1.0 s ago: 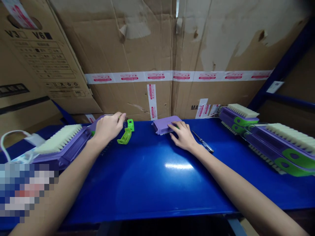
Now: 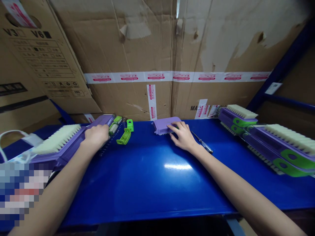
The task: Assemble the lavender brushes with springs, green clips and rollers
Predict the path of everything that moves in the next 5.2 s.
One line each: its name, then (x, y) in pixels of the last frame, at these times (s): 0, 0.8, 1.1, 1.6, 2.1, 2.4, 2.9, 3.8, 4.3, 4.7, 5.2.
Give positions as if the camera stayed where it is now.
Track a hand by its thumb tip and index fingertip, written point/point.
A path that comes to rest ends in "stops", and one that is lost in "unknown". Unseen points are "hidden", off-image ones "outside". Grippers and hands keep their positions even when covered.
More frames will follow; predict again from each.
small green clip: hidden hidden hidden (150, 137) (160, 139) (160, 138) (162, 136) stops
long metal coil spring: (105, 149) (105, 149) (105, 149) (105, 149) (105, 149) (105, 145) (106, 138) (170, 126) (182, 125) stops
right hand: (171, 133)/(167, 126) (171, 133)/(167, 126) (171, 133)/(167, 126) (172, 133)/(170, 122) (168, 138)/(163, 133) (163, 144)/(160, 142) (164, 140)/(158, 131) (168, 130)/(169, 127) (176, 123)/(178, 125) (173, 128)/(179, 127) (171, 130)/(175, 127)

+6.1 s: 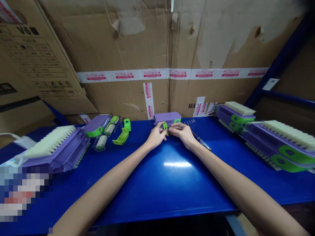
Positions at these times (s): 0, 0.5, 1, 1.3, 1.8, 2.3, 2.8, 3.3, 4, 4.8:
long metal coil spring: (182, 125) (181, 126) (179, 128) (178, 130) (178, 130) (178, 130) (178, 131) (179, 129) (176, 129) (178, 132)
right hand: (168, 130)/(172, 126) (168, 131)/(170, 126) (167, 132)/(168, 128) (168, 133)/(167, 128) (167, 133)/(165, 130) (168, 134)/(166, 133) (168, 134)/(165, 131) (168, 135)/(166, 131) (167, 135)/(165, 132) (167, 132)/(167, 128)

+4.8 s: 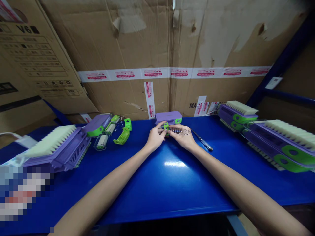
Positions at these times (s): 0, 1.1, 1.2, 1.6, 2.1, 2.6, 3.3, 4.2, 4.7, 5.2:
left hand: (167, 131)/(167, 121) (168, 132)/(170, 126) (168, 133)/(170, 126) (167, 133)/(170, 125) (170, 136)/(171, 126) (171, 135)/(174, 127) (170, 136)/(169, 124) stops

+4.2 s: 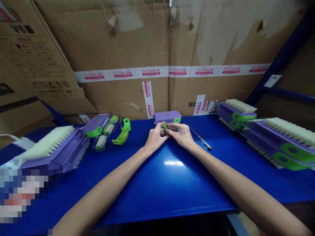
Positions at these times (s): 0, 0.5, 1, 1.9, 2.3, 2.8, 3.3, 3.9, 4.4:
lavender brush body with green end: (168, 117) (168, 117) (168, 117) (168, 119) (168, 119) (166, 124) stops
small green clip: (165, 128) (165, 130) (165, 129) (129, 118) (134, 121) (148, 128) (152, 126) stops
long metal coil spring: (178, 130) (180, 127) (181, 127) (143, 117) (147, 119) (150, 127) hidden hidden hidden
left hand: (169, 136)/(167, 124) (167, 136)/(168, 124) (170, 131)/(166, 124) (131, 110)/(129, 112) (137, 115)/(134, 116) (150, 122)/(148, 121) (154, 121)/(152, 124) stops
right hand: (167, 130)/(166, 126) (166, 128)/(167, 127) (167, 128)/(168, 125) (175, 127)/(174, 116) (177, 126)/(174, 117) (171, 129)/(172, 119) (171, 133)/(173, 121) stops

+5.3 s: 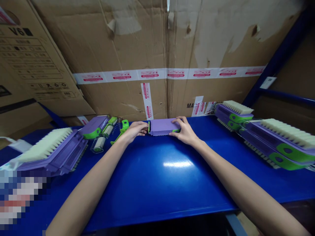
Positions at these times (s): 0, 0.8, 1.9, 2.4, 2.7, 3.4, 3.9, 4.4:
white roller in green holder: (99, 144) (99, 144) (99, 144) (99, 144) (100, 144) (108, 130) (111, 123) (137, 126)
clear plastic roller cover: hidden hidden hidden hidden hidden (108, 134) (120, 118) (137, 135)
left hand: (150, 125)/(149, 126) (150, 126)/(148, 127) (152, 128)/(154, 127) (124, 123)/(124, 123) (108, 134)/(101, 131) (112, 124)/(107, 123) (118, 114)/(120, 117) (141, 127)/(137, 125)

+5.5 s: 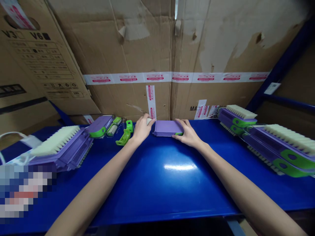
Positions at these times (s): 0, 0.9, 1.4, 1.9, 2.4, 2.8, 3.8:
white roller in green holder: (149, 121) (153, 127) stops
left hand: (154, 120)/(152, 119) (156, 126)/(156, 122) (159, 130)/(157, 123) (162, 139)/(159, 126) (160, 138)/(157, 122) (160, 139)/(157, 121) (160, 127)/(156, 122)

